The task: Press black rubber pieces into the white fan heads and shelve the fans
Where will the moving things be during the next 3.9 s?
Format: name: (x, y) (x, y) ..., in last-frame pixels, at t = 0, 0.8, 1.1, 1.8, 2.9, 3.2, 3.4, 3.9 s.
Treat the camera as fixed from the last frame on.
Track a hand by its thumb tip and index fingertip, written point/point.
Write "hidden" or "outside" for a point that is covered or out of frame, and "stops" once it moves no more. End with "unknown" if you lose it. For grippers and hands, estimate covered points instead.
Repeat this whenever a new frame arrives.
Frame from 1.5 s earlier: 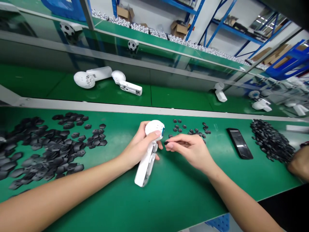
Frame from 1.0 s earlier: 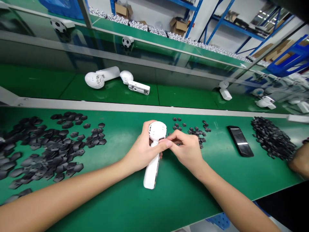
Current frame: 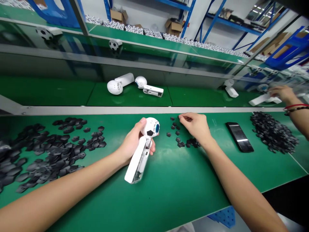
white handheld fan: (143, 150) (145, 151) (145, 150) (159, 134) (164, 139) (156, 131) (147, 129) (150, 123)
black rubber piece: (180, 117) (172, 130) (171, 129) (171, 139) (172, 147) hidden hidden hidden
left hand: (148, 118)/(157, 132) (160, 140)/(156, 125) (162, 141)/(157, 126) (165, 144)/(164, 120) (179, 156)/(172, 127) (168, 140)/(163, 121) (162, 128)/(159, 117) (161, 140)/(157, 101)
right hand: (180, 118)/(179, 119) (173, 131)/(174, 134) (173, 132)/(173, 134) (174, 143)/(173, 144) (167, 150)/(177, 150) (187, 119)/(178, 123) (178, 119)/(174, 118) (178, 116)/(176, 118)

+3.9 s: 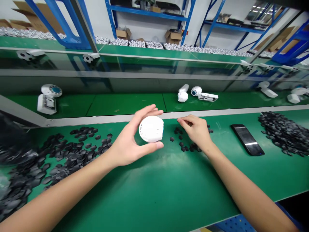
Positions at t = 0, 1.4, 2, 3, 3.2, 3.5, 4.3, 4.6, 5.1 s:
white handheld fan: (151, 129) (160, 136) (154, 133) (159, 129) (161, 129) (159, 133) (155, 122) (164, 127) (174, 134)
black rubber piece: (179, 120) (165, 149) hidden hidden hidden hidden hidden hidden hidden
black rubber piece: hidden hidden (174, 131) (163, 152) (162, 149) hidden hidden hidden hidden
black rubber piece: hidden hidden hidden hidden hidden (172, 140) (173, 139) (168, 142) (163, 150)
left hand: (162, 144)/(157, 109) (171, 155)/(163, 132) (163, 146)/(158, 128) (169, 159)/(165, 144) (168, 154)/(166, 142) (162, 148)/(162, 142) (161, 147)/(156, 131) (163, 151)/(161, 135) (168, 158)/(165, 138)
right hand: (179, 121)/(178, 123) (167, 148)/(170, 151) (176, 133)/(174, 131) (159, 153)/(173, 157) (171, 139)/(170, 148) (177, 137)/(176, 137) (174, 137)/(174, 138) (167, 144)/(171, 145) (161, 152)/(163, 147)

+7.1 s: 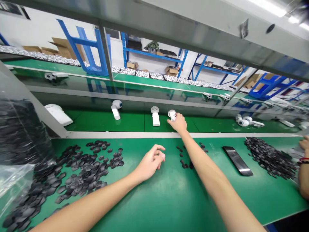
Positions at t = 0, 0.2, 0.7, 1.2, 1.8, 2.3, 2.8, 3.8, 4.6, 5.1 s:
white handheld fan: (173, 117) (175, 119) (168, 175) (164, 182) (157, 168) (159, 169) (159, 170) (154, 164) (165, 153) (168, 157)
black rubber piece: hidden hidden hidden (180, 147) (171, 156) (167, 159) (167, 162) (160, 154) hidden hidden
black rubber piece: hidden hidden hidden hidden hidden hidden hidden (177, 153) (175, 161) (174, 162)
left hand: (165, 155)/(165, 153) (164, 153)/(163, 150) (169, 158)/(173, 181) (181, 185)/(173, 161) (169, 156)/(161, 146) (168, 155)/(162, 146) (173, 164)/(163, 148) (160, 145)/(160, 147) (171, 160)/(166, 142) (180, 172)/(170, 147)
right hand: (169, 120)/(173, 116) (173, 122)/(174, 119) (180, 170)/(171, 152) (180, 144)/(182, 146) (172, 155)/(171, 156) (168, 161)/(169, 162) (168, 161)/(171, 164) (177, 149)/(177, 151) (176, 163)/(174, 164) (172, 166)/(178, 165)

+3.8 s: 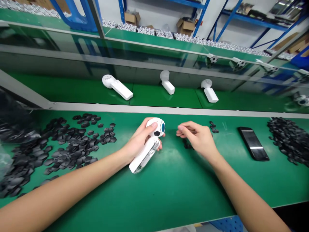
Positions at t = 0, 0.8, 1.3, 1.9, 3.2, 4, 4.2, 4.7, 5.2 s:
white handheld fan: (148, 145) (165, 133) (168, 138) (168, 137) (163, 129) (164, 131) (164, 129) (158, 125) (160, 124)
black rubber piece: (180, 132) (175, 143) (174, 144) hidden hidden hidden hidden hidden hidden
black rubber piece: hidden hidden hidden (186, 135) (171, 147) hidden hidden hidden hidden
black rubber piece: hidden (191, 125) (191, 125) (191, 125) (191, 125) (190, 126) (190, 126) (170, 143) (166, 149)
left hand: (157, 123)/(158, 124) (169, 142)/(165, 119) (180, 157)/(170, 125) (175, 147)/(170, 129) (171, 155)/(171, 127) (168, 148)/(168, 131) (165, 143)/(164, 126) (165, 149)/(166, 133) (173, 155)/(169, 139)
right hand: (180, 127)/(179, 130) (175, 146)/(173, 146) (171, 149)/(179, 149) (192, 124)/(183, 131) (170, 150)/(172, 151) (190, 127)/(187, 130) (191, 125)/(190, 125) (170, 146)/(172, 146) (163, 149)/(174, 156)

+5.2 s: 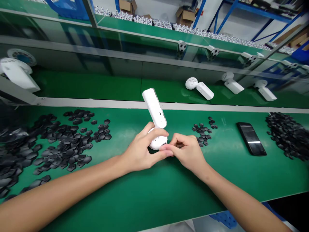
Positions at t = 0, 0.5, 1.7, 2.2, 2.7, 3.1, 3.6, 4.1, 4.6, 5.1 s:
white handheld fan: (156, 121) (153, 117) (163, 124) (166, 134) (146, 65) (165, 73) stops
white handheld fan: (18, 74) (18, 74) (18, 74) (18, 74) (18, 74) (88, 68) (136, 85) (185, 160) (166, 138) (156, 143)
black rubber piece: hidden (195, 127) (168, 143) hidden hidden hidden hidden hidden hidden hidden
left hand: (170, 153)/(167, 136) (160, 138)/(158, 133) (170, 150)/(167, 133) (170, 154)/(168, 135) (149, 90)/(138, 87) (126, 80)/(114, 70) (135, 95)/(130, 81) (174, 180)/(179, 174) (173, 139)/(167, 130) (163, 123)/(159, 121)
right hand: (160, 147)/(171, 153) (194, 127)/(194, 125) (162, 146)/(172, 145) (161, 148)/(172, 149) (190, 117)/(185, 125) (181, 136)/(184, 137) (184, 130)/(192, 110) (190, 143)/(177, 141) (190, 134)/(183, 134) (184, 133)/(180, 134)

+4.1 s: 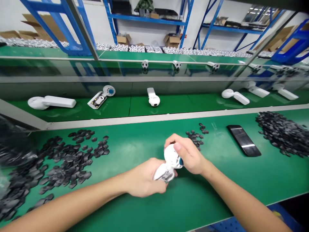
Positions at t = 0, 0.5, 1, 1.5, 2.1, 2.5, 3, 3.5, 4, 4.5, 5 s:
white handheld fan: (168, 164) (152, 146) (143, 152) (146, 154) (143, 155) (140, 156) (138, 154) (152, 141) (158, 144) (156, 138) (151, 135)
black rubber piece: hidden hidden (174, 141) (160, 144) (162, 147) (158, 144) (153, 141) hidden hidden hidden hidden
black rubber piece: hidden hidden hidden hidden hidden hidden (177, 147) (170, 148) (169, 151) hidden hidden
left hand: (166, 187)/(172, 182) (161, 148)/(159, 140) (153, 134)/(152, 132) (158, 136)/(156, 131) (166, 148)/(158, 133) (164, 150)/(161, 137) (152, 130)/(154, 135) (164, 153)/(160, 127) (174, 162)/(164, 132) (165, 146)/(161, 133) (165, 146)/(159, 120)
right hand: (174, 149)/(166, 150) (181, 142)/(176, 142) (176, 141)/(173, 143) (161, 145)/(164, 146) (164, 147)/(167, 150) (179, 144)/(178, 146) (177, 148)/(177, 149) (167, 157)/(173, 154) (163, 154)/(173, 159) (184, 152)/(184, 148) (182, 157)/(184, 156)

